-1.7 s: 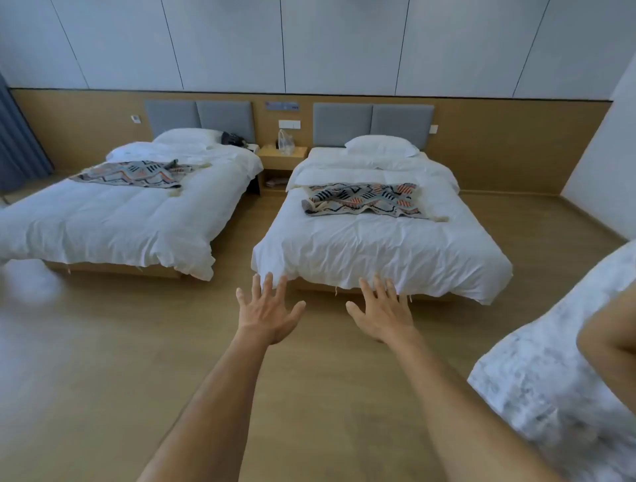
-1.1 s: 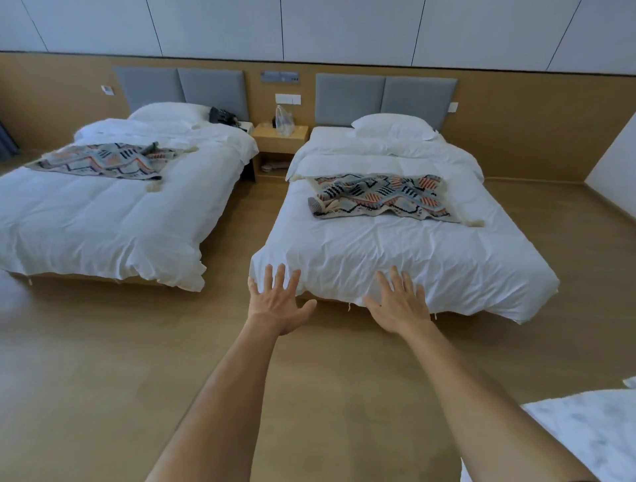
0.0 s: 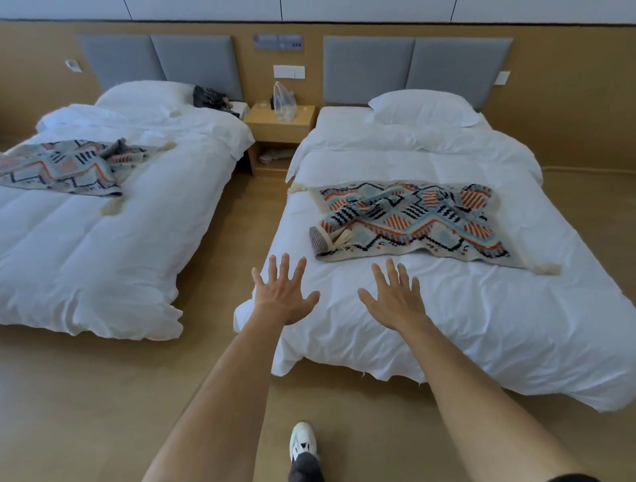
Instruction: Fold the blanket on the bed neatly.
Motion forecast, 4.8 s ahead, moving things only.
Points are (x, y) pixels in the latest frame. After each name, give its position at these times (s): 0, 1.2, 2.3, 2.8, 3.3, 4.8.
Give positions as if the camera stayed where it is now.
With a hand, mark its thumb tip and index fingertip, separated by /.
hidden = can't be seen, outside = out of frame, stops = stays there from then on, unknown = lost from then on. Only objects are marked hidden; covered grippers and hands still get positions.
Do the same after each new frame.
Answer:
patterned knit blanket with tassels: (409, 221) (409, 221) (392, 214) (381, 203) (374, 203) (371, 200)
left hand: (319, 288)/(303, 254) (335, 218)/(330, 205) (305, 267)/(301, 269) (318, 206)/(321, 200) (318, 204)/(322, 200) (307, 241)/(302, 231)
right hand: (362, 287)/(376, 261) (358, 217)/(363, 207) (349, 266)/(351, 265) (340, 206)/(337, 203) (331, 198)/(317, 190) (326, 255)/(327, 247)

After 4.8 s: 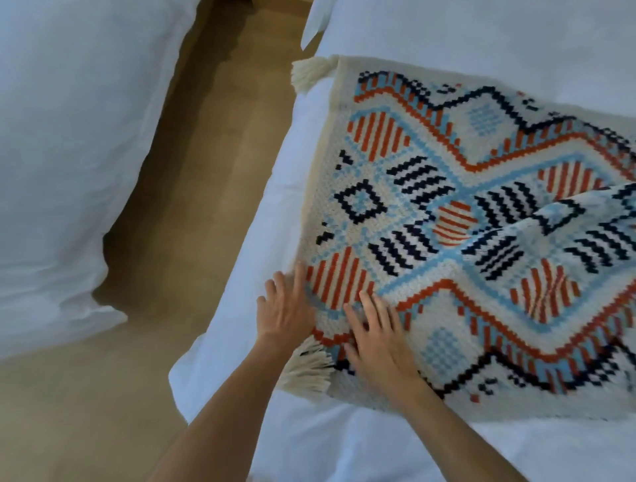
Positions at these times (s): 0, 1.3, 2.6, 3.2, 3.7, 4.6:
patterned knit blanket with tassels: (517, 238) (630, 262) outside (612, 288) (607, 297) outside
left hand: (307, 298)/(299, 262) outside outside (486, 444)/(486, 398) (430, 458)/(425, 442) outside
right hand: (346, 348)/(354, 312) outside outside (586, 476)/(566, 439) outside/(530, 480) outside

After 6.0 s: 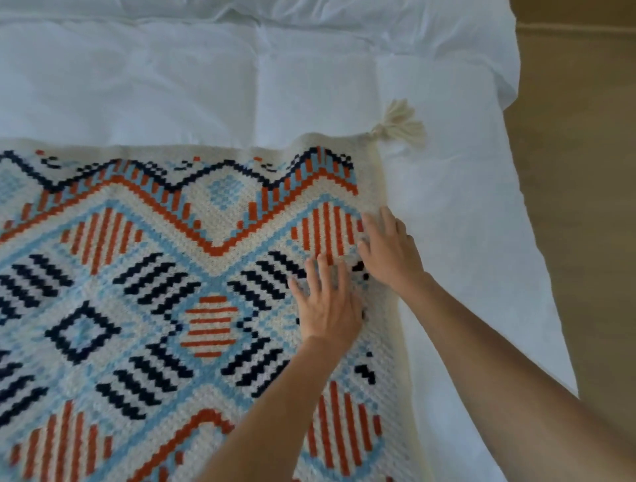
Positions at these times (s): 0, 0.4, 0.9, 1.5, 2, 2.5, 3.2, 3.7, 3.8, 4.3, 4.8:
patterned knit blanket with tassels: (109, 328) (106, 353) (80, 416) outside outside outside outside outside outside outside outside
left hand: (354, 288)/(340, 256) (357, 387)/(361, 339) (398, 472)/(410, 419) (126, 457)/(156, 401) outside outside outside outside outside outside outside
right hand: (362, 237)/(367, 211) (397, 413)/(410, 372) outside outside outside outside outside outside outside outside outside

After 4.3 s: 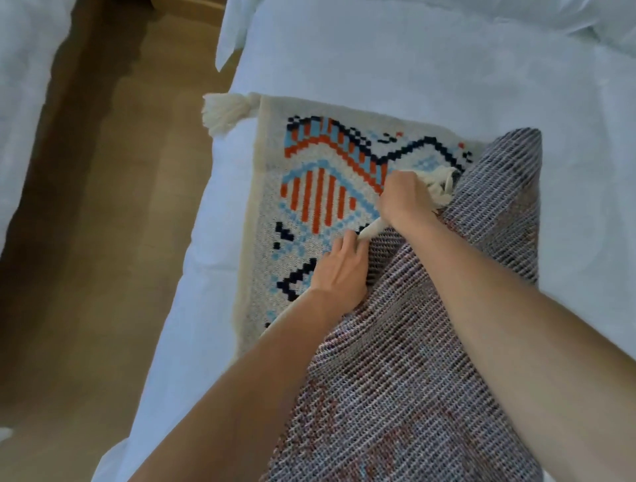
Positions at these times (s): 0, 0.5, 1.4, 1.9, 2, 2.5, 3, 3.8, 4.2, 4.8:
patterned knit blanket with tassels: (397, 308) (378, 272) (388, 253) (389, 298) stops
left hand: (354, 265)/(361, 237) (257, 226)/(254, 196) (257, 214)/(249, 189) (316, 245)/(306, 209) (314, 285)/(305, 249) outside/(214, 430) outside outside outside (328, 396)/(419, 346)
right hand: (390, 191)/(390, 195) (258, 118)/(239, 96) (261, 138)/(255, 110) (349, 236)/(360, 207) (346, 275)/(358, 244) outside/(394, 450) outside outside outside outside

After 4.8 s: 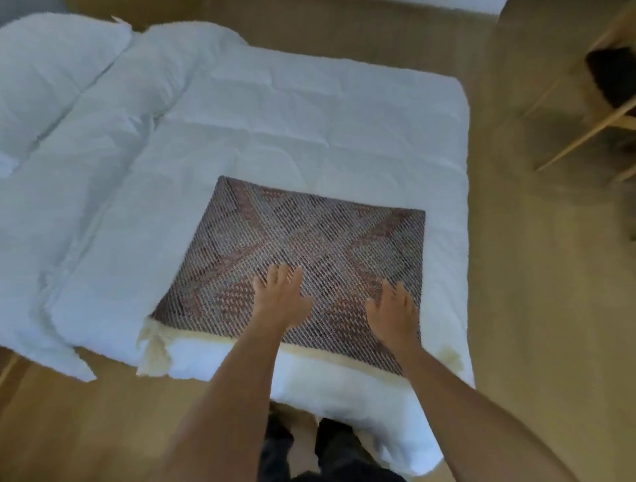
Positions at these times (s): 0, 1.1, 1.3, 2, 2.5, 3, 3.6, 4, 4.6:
patterned knit blanket with tassels: (303, 270) (291, 266) (285, 262) (267, 262) (261, 262) (256, 263) (251, 258) (257, 256) (257, 256)
left hand: (309, 292)/(300, 261) (410, 306)/(416, 293) (401, 285)/(410, 276) (242, 240)/(254, 211) (201, 248)/(207, 221) (211, 220)/(216, 210) (224, 190)/(227, 175) (252, 201)/(252, 187) (194, 305)/(201, 277)
right hand: (370, 297)/(388, 280) (400, 352)/(408, 344) (363, 330)/(375, 309) (201, 296)/(214, 274) (155, 302)/(174, 280) (183, 275)/(187, 271) (286, 212)/(297, 201) (283, 209)/(298, 199) (235, 280)/(244, 264)

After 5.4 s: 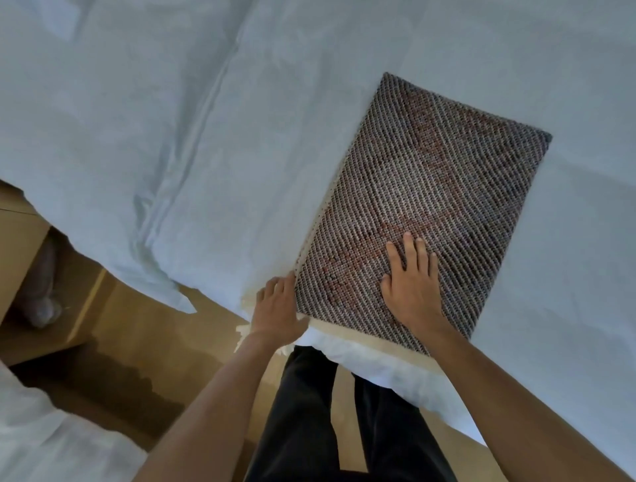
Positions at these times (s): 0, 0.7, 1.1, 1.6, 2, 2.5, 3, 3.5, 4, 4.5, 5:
patterned knit blanket with tassels: (417, 219) (415, 217) (416, 226) (414, 221) (411, 225) (403, 258) (391, 287) (385, 290) stops
left hand: (308, 315)/(293, 271) (278, 325)/(265, 289) (384, 171)/(381, 139) (415, 122)/(430, 89) (406, 108)/(417, 89) (355, 209)/(388, 176) (308, 324)/(335, 300) (380, 311)/(377, 271) (396, 299)/(392, 256) (393, 256)/(393, 219) (363, 253)/(359, 216)
right hand: (388, 276)/(394, 246) (391, 268)/(396, 247) (457, 199)/(468, 181) (502, 145)/(505, 115) (512, 145)/(516, 128) (506, 262)/(506, 238) (454, 388)/(446, 366) (429, 332)/(443, 308) (406, 302)/(431, 275) (404, 262)/(425, 236) (433, 275)/(460, 252)

